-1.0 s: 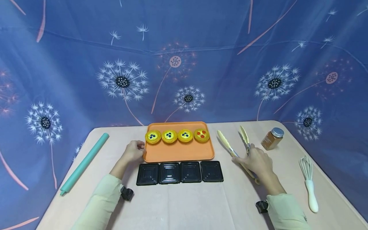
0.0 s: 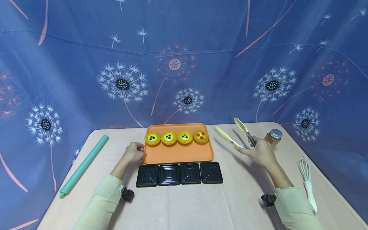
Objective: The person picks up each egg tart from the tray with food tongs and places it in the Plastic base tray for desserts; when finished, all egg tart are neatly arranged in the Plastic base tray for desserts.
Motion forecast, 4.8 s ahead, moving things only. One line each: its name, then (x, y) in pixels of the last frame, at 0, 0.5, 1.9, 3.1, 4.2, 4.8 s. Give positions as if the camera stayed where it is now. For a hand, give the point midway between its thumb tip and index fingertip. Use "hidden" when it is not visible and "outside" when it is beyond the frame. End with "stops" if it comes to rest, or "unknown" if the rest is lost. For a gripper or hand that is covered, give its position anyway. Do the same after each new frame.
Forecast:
metal tongs with cream tips: (243, 142) (233, 139) (222, 137) (237, 158) (239, 172) (237, 158)
egg tart with red berries: (201, 137) (201, 137) (202, 134) (210, 156) (212, 170) (212, 170)
right hand: (248, 149) (238, 145) (228, 141) (248, 160) (249, 174) (248, 160)

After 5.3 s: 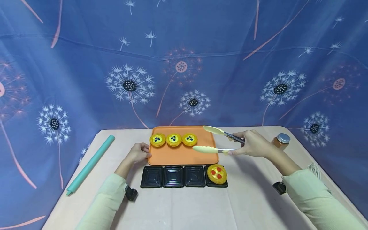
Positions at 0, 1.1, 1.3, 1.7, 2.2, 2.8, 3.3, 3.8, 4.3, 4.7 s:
metal tongs with cream tips: (225, 143) (207, 141) (208, 141) (210, 138) (215, 144) (220, 159) (219, 170) (219, 172) (220, 169) (218, 160)
egg tart with blueberries: (190, 140) (190, 140) (190, 138) (192, 136) (193, 143) (194, 158) (194, 171) stops
right hand: (234, 146) (215, 143) (216, 142) (218, 140) (224, 145) (231, 161) (228, 172) (227, 174) (230, 171) (229, 161)

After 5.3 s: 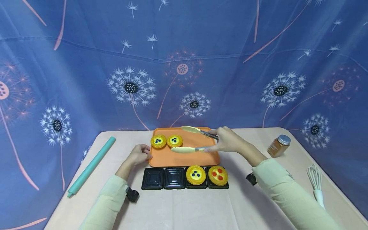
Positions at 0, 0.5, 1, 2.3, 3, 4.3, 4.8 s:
metal tongs with cream tips: (202, 142) (193, 141) (191, 142) (198, 148) (197, 162) (197, 162) (189, 144)
egg tart with blueberries: (175, 141) (175, 141) (175, 141) (176, 149) (173, 163) (174, 175) (174, 175)
right hand: (209, 142) (201, 144) (198, 145) (207, 150) (205, 164) (206, 163) (197, 144)

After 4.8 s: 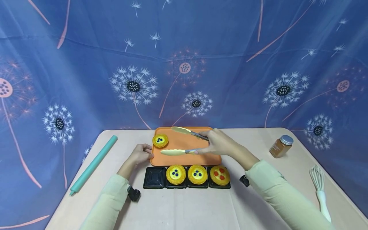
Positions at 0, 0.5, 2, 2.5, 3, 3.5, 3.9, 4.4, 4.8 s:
metal tongs with cream tips: (191, 143) (181, 141) (179, 136) (180, 140) (180, 153) (178, 165) (175, 169) stops
egg tart with blueberries: (160, 141) (160, 141) (162, 134) (159, 140) (156, 154) (154, 168) (154, 173) stops
right hand: (200, 144) (189, 148) (187, 141) (189, 144) (188, 157) (185, 168) (184, 174) (183, 175) (183, 169)

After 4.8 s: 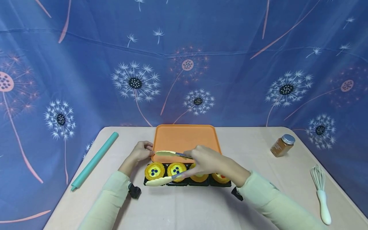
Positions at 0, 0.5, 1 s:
metal tongs with cream tips: (178, 165) (219, 149) (248, 149)
right hand: (185, 167) (228, 153) (255, 159)

